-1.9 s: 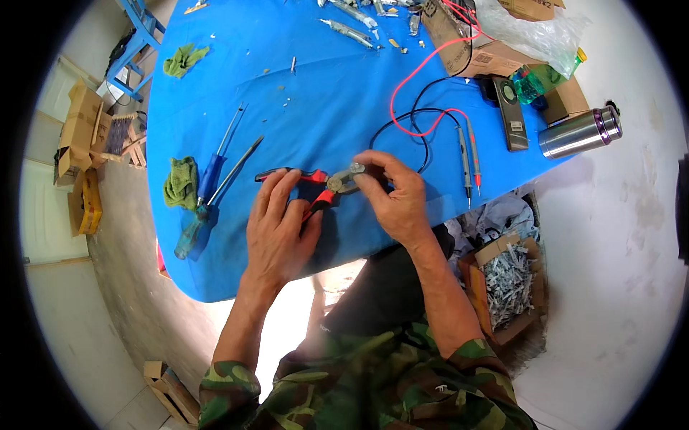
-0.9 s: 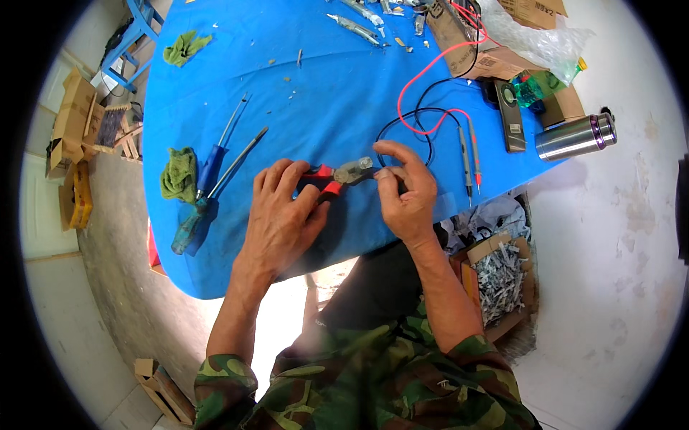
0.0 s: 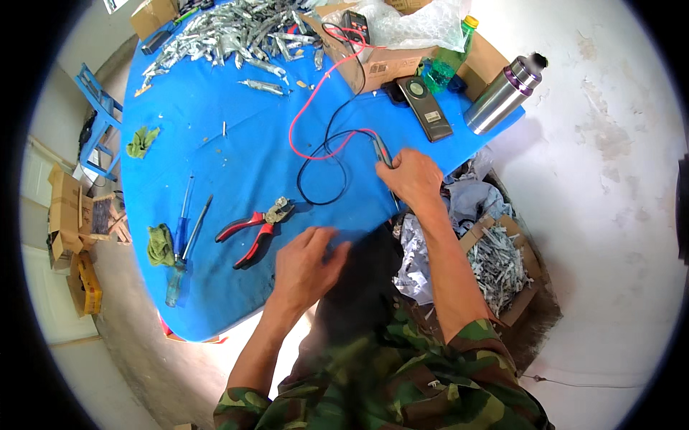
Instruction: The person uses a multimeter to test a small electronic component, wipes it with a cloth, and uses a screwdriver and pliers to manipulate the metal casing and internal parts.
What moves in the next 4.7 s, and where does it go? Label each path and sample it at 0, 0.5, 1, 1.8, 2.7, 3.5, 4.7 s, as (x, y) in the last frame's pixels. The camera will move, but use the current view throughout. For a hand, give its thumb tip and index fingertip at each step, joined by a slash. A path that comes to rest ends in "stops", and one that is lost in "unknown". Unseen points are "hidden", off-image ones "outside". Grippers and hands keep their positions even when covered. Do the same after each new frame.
grey multimeter probe with black tip and lead: (382, 160) (390, 177) (355, 193) (238, 174) (245, 175) (245, 174) hidden
grey multimeter probe with red tip and lead: (388, 158) (394, 172) (396, 177) (344, 180) (337, 176) stops
left hand: (342, 247)/(334, 234) (391, 198)/(381, 181) (365, 208)/(362, 200) (245, 174)/(247, 170) (251, 174)/(255, 170) (251, 173)/(255, 170) unknown
right hand: (380, 166)/(399, 170) (388, 178)/(397, 185) (391, 169)/(388, 178) (336, 172)/(338, 177) (333, 167)/(329, 176) (328, 169)/(326, 174) (325, 169)/(325, 176)

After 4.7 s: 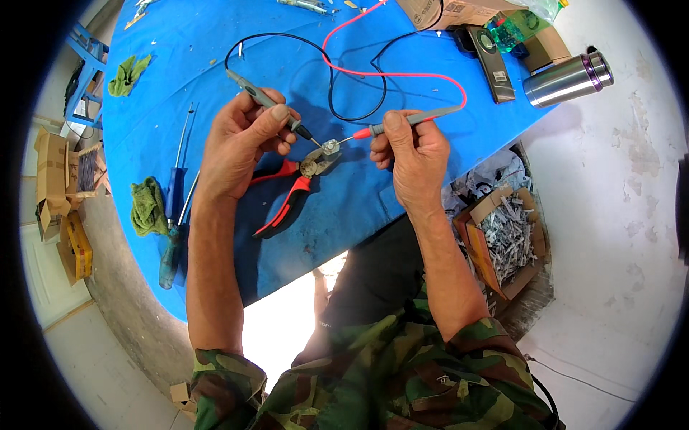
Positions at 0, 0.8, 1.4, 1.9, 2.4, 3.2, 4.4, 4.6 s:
grey multimeter probe with black tip and lead: hidden (273, 107) (273, 107) (277, 110) (301, 112) (489, 125) (448, 110) (448, 110)
grey multimeter probe with red tip and lead: (398, 124) (399, 124) (403, 124) (406, 125) (412, 128) (503, 112) (444, 112) (444, 112)

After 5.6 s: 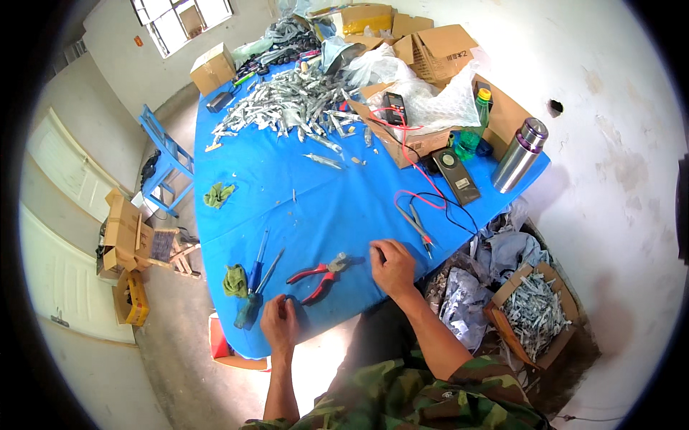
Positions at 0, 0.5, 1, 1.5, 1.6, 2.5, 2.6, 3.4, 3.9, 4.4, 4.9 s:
left hand: (289, 303)/(284, 298) (285, 301)/(281, 299) (308, 292)/(299, 285) (341, 262)/(333, 250) (339, 261)/(333, 250) (266, 373)/(264, 380) (264, 375)/(263, 381) (341, 317)/(335, 313) (297, 229)/(295, 231) (303, 228)/(301, 230) (305, 230)/(301, 231)
right hand: (375, 250)/(374, 245) (370, 250)/(370, 248) (372, 251)/(373, 248) (373, 250)/(373, 247) (373, 251)/(373, 247) (380, 245)/(379, 241) (380, 245)/(378, 241) (379, 248)/(378, 244) (379, 251)/(377, 247) (358, 203)/(360, 199) (339, 169)/(342, 160)

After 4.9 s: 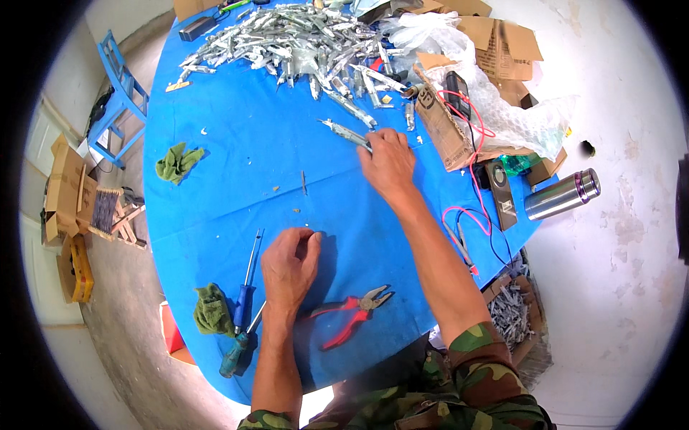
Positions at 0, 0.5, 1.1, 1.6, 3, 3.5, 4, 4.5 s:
long pointed silver metal casing: (349, 134) (405, 215) (464, 354) (449, 380) (474, 363) (459, 360) (466, 356) (462, 363)
left hand: (316, 238)/(309, 237) (314, 235)/(307, 233) (449, 361)/(451, 342) (432, 369)/(424, 370) (324, 357)/(329, 348) (505, 351)/(497, 332) (443, 366)/(440, 353) (438, 377)/(435, 366)
right hand: (364, 150)/(370, 138) (414, 224)/(420, 204) (450, 360)/(462, 343) (439, 385)/(449, 377) (468, 364)/(473, 345) (464, 349)/(465, 337) (475, 343)/(477, 339) (473, 355)/(478, 342)

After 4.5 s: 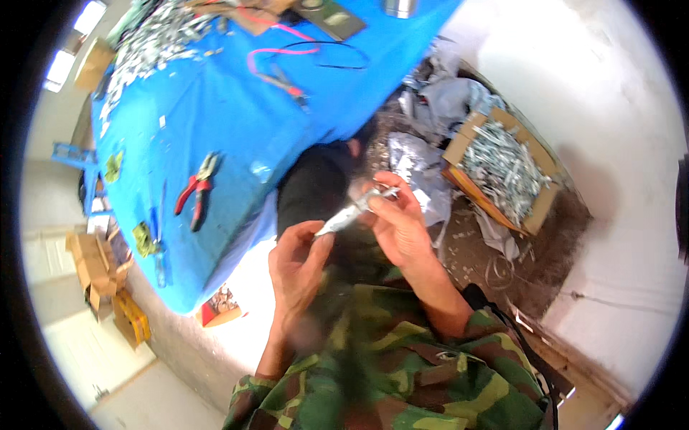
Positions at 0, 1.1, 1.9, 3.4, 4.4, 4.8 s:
long pointed silver metal casing: (352, 213) (237, 250) (237, 253) (237, 263) (237, 260) (236, 266)
crumpled green cloth: (143, 240) (148, 237) (218, 239) (215, 253) (242, 261) (216, 258)
left hand: (328, 239)/(321, 226) (150, 243)/(142, 235) (214, 250)/(207, 247) (215, 259)/(210, 257) (243, 273)/(238, 268) (215, 264)/(210, 262)
right hand: (378, 200)/(380, 180) (251, 264)/(250, 266) (251, 265)/(253, 265) (252, 273)/(253, 265) (258, 271)/(262, 269) (257, 268)/(255, 266)

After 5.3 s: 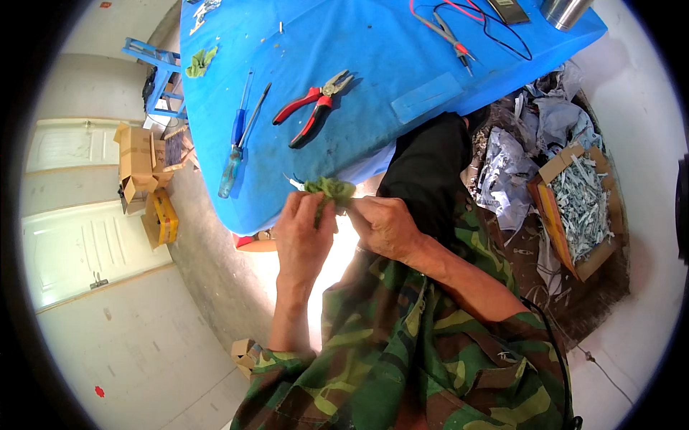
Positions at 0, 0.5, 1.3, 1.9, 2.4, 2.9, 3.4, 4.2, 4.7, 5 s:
crumpled green cloth: (328, 193) (313, 184) (302, 191) (315, 198) (327, 197) (352, 199) (285, 198) (344, 199) (281, 191) (320, 195)
left hand: (327, 204)/(321, 197) (314, 201)/(306, 195) (299, 201)/(292, 197) (309, 206)/(301, 204) (323, 206)/(316, 203) (340, 211)/(332, 204) (286, 208)/(278, 203) (330, 209)/(323, 202) (279, 202)/(272, 197) (313, 205)/(306, 199)
right hand: (353, 213)/(352, 211) (352, 213)/(347, 207) (352, 211)/(355, 218) (349, 210)/(354, 217) (352, 209)/(355, 213) (353, 209)/(356, 211) (352, 213)/(360, 215) (354, 221)/(361, 223) stops

